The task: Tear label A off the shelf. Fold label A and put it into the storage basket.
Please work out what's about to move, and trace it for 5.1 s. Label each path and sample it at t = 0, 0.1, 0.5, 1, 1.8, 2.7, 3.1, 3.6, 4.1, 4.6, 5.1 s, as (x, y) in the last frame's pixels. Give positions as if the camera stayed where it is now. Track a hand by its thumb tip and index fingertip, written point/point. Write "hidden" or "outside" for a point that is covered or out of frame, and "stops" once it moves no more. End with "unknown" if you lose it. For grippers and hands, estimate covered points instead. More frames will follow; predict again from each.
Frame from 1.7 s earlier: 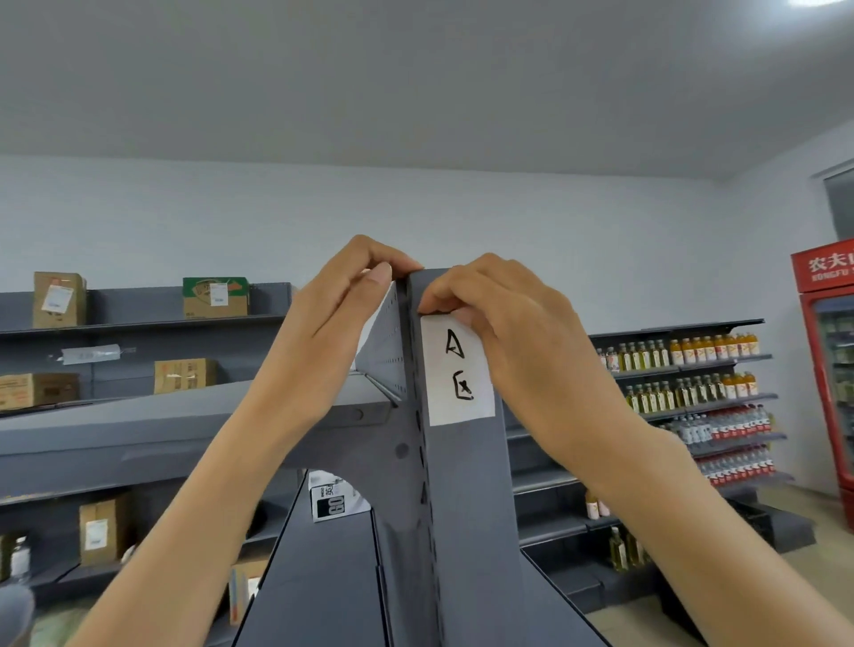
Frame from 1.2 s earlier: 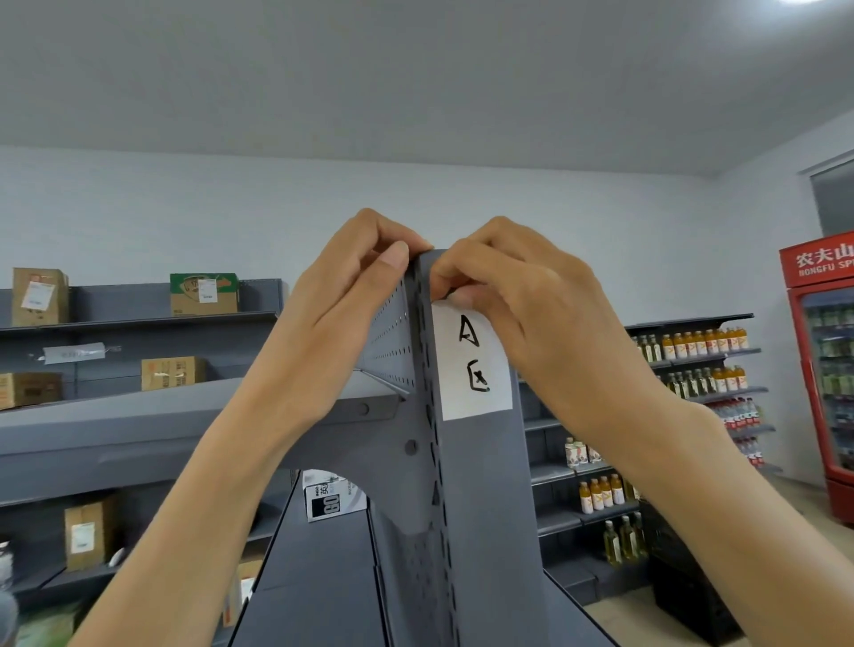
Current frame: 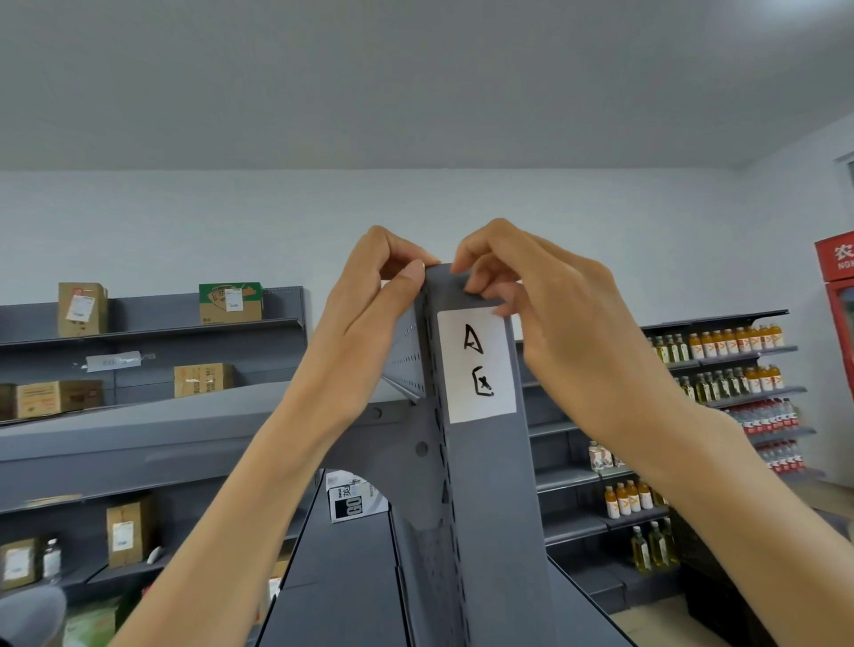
white label marked A: (476, 364) (477, 365) (476, 364) (475, 365) (477, 366) (479, 389) (540, 443) (611, 470) (698, 551) (748, 558) (710, 529)
left hand: (417, 267)/(436, 272) (416, 268)/(435, 273) (416, 270)/(434, 274) (410, 267)/(433, 270) (413, 267)/(435, 272) (412, 265)/(432, 275) (419, 299)/(442, 257) (592, 497)/(627, 481) (702, 619)/(744, 489) (766, 580)/(830, 567) (734, 531)/(712, 504)
right hand: (527, 316)/(460, 275) (551, 330)/(468, 271) (553, 339)/(469, 267) (546, 315)/(486, 280) (528, 307)/(485, 286) (550, 380)/(526, 355) (593, 395)/(604, 368) (687, 416)/(682, 415) (786, 591)/(732, 478) (799, 539)/(818, 512) (801, 583)/(786, 497)

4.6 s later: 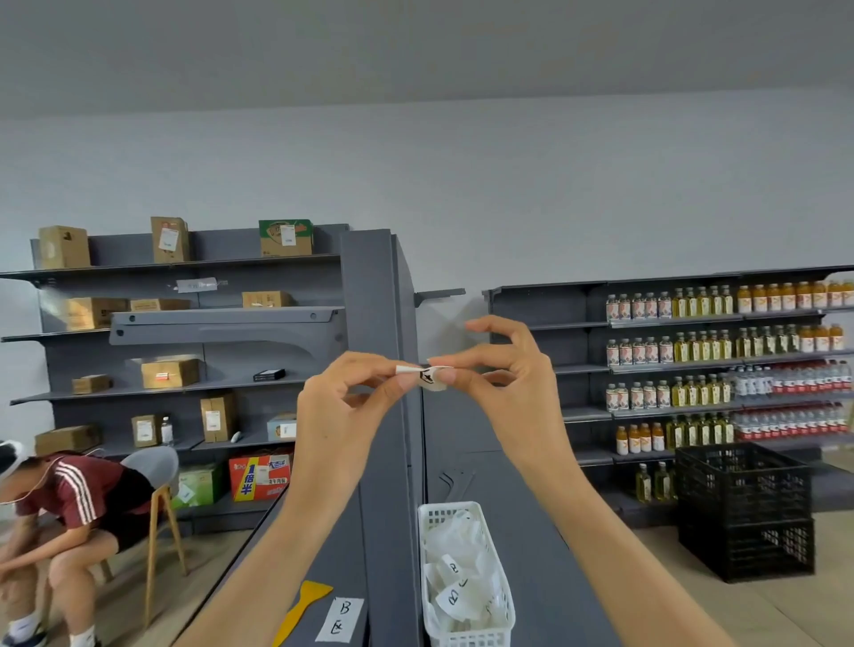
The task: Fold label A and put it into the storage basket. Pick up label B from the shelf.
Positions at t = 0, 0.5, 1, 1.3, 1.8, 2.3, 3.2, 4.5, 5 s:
white label marked A: (427, 376) (431, 370) (457, 379) (463, 408) (481, 481) (486, 575) hidden hidden hidden
white label marked B: (340, 619) (340, 619) (340, 619) (340, 619) (340, 619) (340, 619) (340, 619) (350, 626) (303, 547)
left hand: (413, 377)/(417, 366) (421, 364)/(410, 352) (459, 373)/(453, 384) (461, 402)/(457, 411) (483, 480)/(473, 487) (470, 576)/(476, 573) (318, 577)/(335, 576) (338, 621)/(347, 589) (298, 524)/(303, 526)
right hand: (436, 366)/(431, 351) (443, 386)/(446, 352) (448, 387)/(468, 373) (456, 410)/(470, 412) (480, 486)/(478, 478) (496, 583)/(480, 566) (343, 584)/(323, 566) (351, 609)/(357, 581) (313, 529)/(305, 519)

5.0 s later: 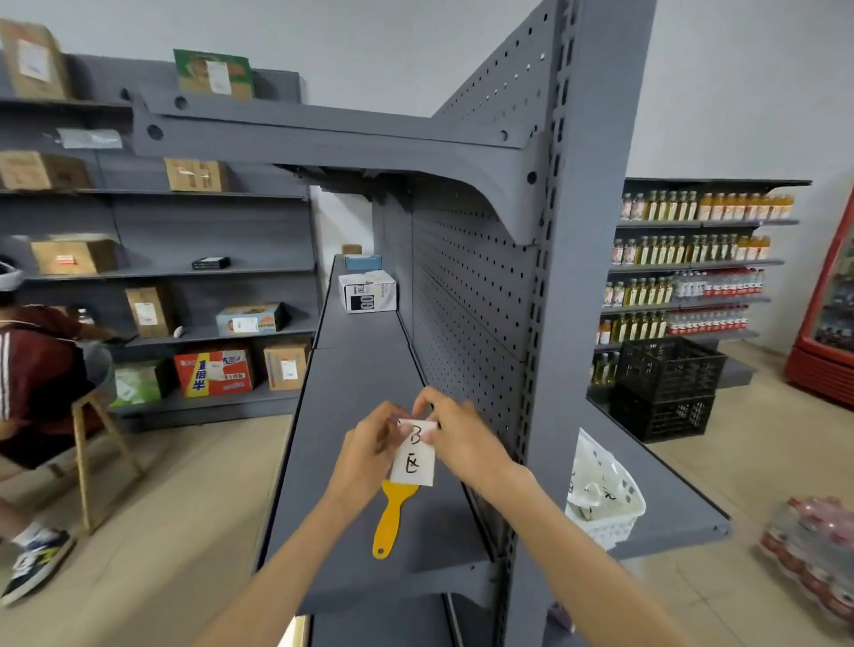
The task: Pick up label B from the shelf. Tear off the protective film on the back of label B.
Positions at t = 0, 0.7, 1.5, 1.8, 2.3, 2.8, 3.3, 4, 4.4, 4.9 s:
white label marked B: (414, 451) (592, 415) (692, 445) (687, 450) (687, 467) (695, 461) (703, 438) (681, 449) (680, 457) (732, 368)
translucent label backing film: hidden hidden hidden hidden hidden hidden hidden hidden (683, 482) (635, 451)
left hand: (402, 427)/(408, 429) (590, 376)/(608, 372) (727, 406)/(726, 416) (720, 410)/(718, 420) (725, 428)/(715, 433) (742, 439)/(718, 424) (745, 452)/(712, 450) (704, 456)/(685, 461) (687, 422)/(679, 433) (729, 348)/(713, 364)
right hand: (426, 432)/(418, 422) (624, 373)/(628, 375) (743, 401)/(751, 419) (741, 412)/(745, 424) (745, 433)/(745, 447) (766, 447)/(761, 463) (743, 448)/(736, 467) (714, 451)/(715, 469) (687, 454)/(684, 468) (645, 459)/(641, 467)

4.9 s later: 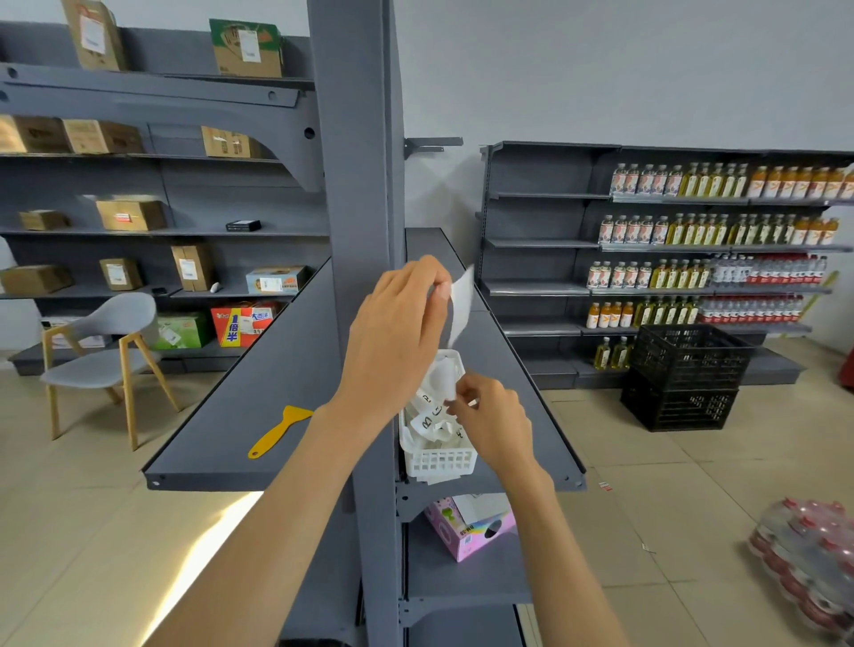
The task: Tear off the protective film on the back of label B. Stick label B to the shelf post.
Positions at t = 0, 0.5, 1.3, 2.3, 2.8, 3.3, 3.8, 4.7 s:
white label marked B: (460, 304) (441, 284) (419, 289) (363, 171) (328, 62) (336, 33) (340, 48) (337, 43)
left hand: (436, 283)/(439, 298) (390, 262)/(402, 278) (374, 271)/(385, 287) (335, 129)/(352, 100) (300, 19)/outside outside outside/(297, 2) (332, 22)/outside
right hand: (454, 395)/(451, 401) (469, 361)/(462, 369) (487, 297)/(480, 287) (392, 158)/(383, 108) (358, 31)/(359, 18) outside outside/(369, 7) (341, 21)/outside

